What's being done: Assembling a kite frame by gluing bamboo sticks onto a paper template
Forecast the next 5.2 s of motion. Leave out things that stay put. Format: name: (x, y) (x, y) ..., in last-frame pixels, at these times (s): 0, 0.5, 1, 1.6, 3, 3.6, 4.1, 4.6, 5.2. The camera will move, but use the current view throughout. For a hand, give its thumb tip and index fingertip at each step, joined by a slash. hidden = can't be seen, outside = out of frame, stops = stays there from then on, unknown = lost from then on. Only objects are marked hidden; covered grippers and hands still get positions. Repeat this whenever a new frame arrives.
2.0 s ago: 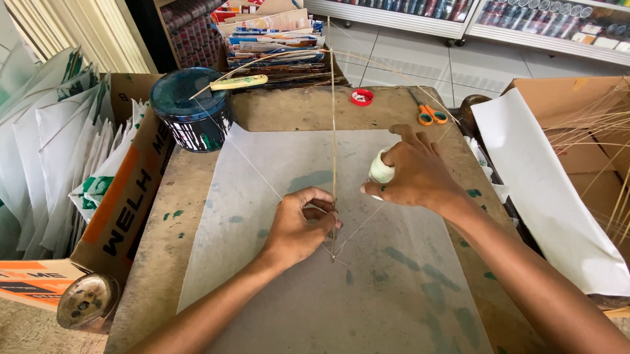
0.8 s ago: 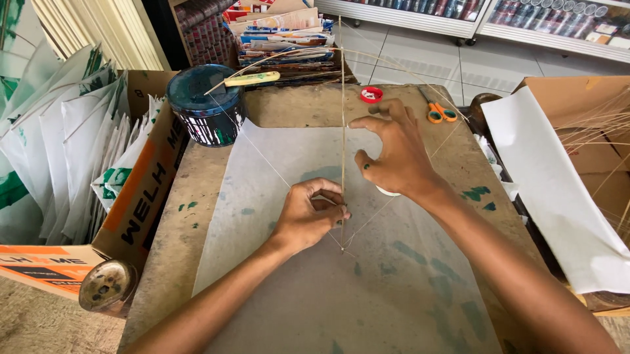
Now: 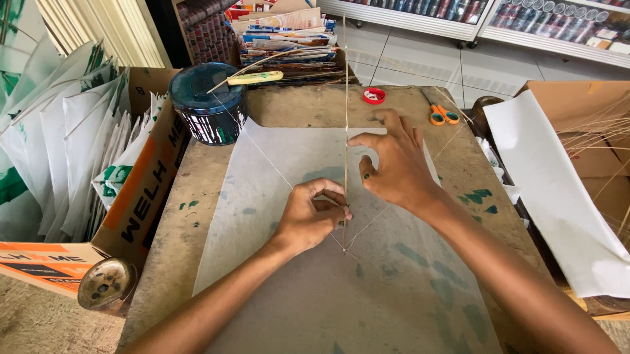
right hand: (369, 163)/(350, 147) (373, 155)/(352, 135) (378, 182)/(351, 170) (372, 188)/(347, 180) (374, 143)/(343, 108) (375, 183)/(345, 158) (378, 156)/(353, 129) (377, 180)/(347, 158) (379, 203)/(351, 178)

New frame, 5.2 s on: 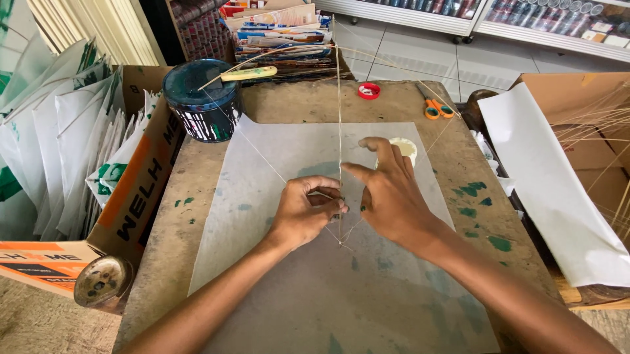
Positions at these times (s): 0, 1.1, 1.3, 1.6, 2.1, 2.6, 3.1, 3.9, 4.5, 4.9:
left hand: (341, 205)/(342, 191) (341, 204)/(343, 190) (341, 204)/(343, 190) (341, 204)/(343, 190) (342, 204)/(344, 190) (341, 204)/(343, 191) (341, 203)/(345, 189) (338, 201)/(320, 181) (340, 200)/(322, 185) (341, 200)/(324, 187)
right hand: (374, 196)/(345, 171) (371, 160)/(341, 131) (373, 166)/(343, 148) (372, 182)/(342, 173) (375, 163)/(346, 144) (366, 163)/(348, 138) (370, 193)/(349, 180) (377, 208)/(349, 198) (376, 202)/(351, 187) (373, 213)/(341, 188)

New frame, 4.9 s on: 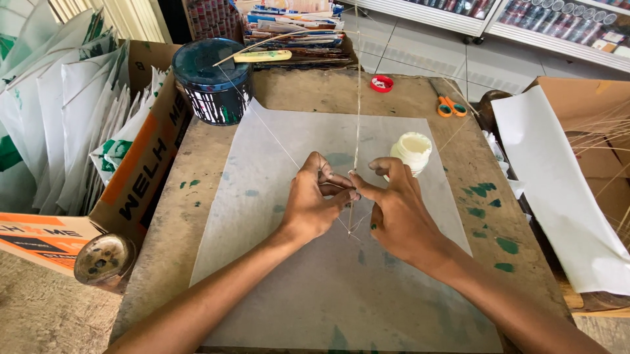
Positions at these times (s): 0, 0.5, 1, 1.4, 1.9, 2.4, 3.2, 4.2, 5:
bamboo kite frame with string: (358, 113) (363, 113) (361, 111) (360, 113) (361, 111) (372, 115) (372, 123) stops
left hand: (351, 193)/(335, 178) (353, 192)/(334, 179) (351, 191)/(333, 179) (351, 190)/(335, 182) (351, 191)/(334, 184) (356, 195)/(339, 187) (353, 196)/(338, 186) (356, 202)/(335, 187) (364, 207)/(322, 174)
right hand: (382, 208)/(351, 180) (388, 214)/(359, 187) (388, 206)/(358, 179) (387, 202)/(356, 180) (385, 200)/(358, 178) (390, 200)/(363, 179) (381, 195)/(363, 172) (372, 198)/(357, 172) (380, 189)/(365, 168)

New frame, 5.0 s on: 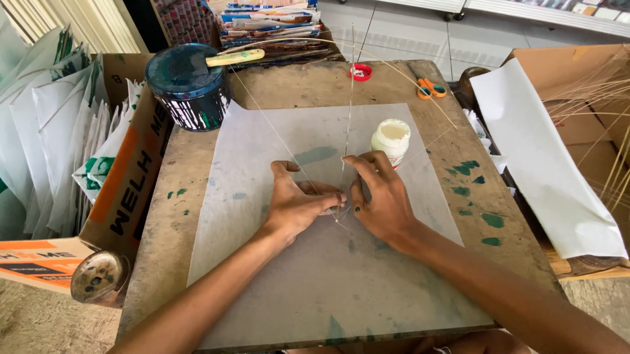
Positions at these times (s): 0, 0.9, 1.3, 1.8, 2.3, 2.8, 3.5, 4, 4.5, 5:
left hand: (347, 197)/(304, 169) (343, 194)/(317, 167) (343, 194)/(317, 167) (342, 193)/(315, 167) (345, 191)/(316, 167) (346, 193)/(319, 171) (350, 197)/(331, 178) (351, 195)/(330, 179) (350, 202)/(333, 182) (347, 197)/(342, 170)
right hand: (362, 178)/(345, 159) (364, 181)/(339, 158) (370, 179)/(342, 161) (370, 178)/(343, 169) (368, 180)/(344, 174) (379, 158)/(382, 132) (373, 155)/(388, 136) (374, 160)/(408, 153) (375, 162)/(393, 159) (388, 163)/(379, 137)

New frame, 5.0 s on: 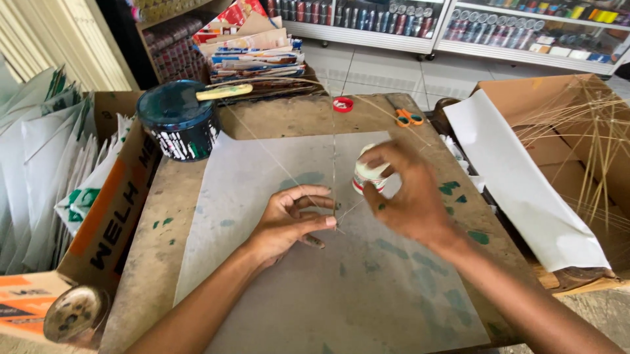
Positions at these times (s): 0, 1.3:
right hand: (370, 186)/(360, 161) (353, 198)/(336, 186)

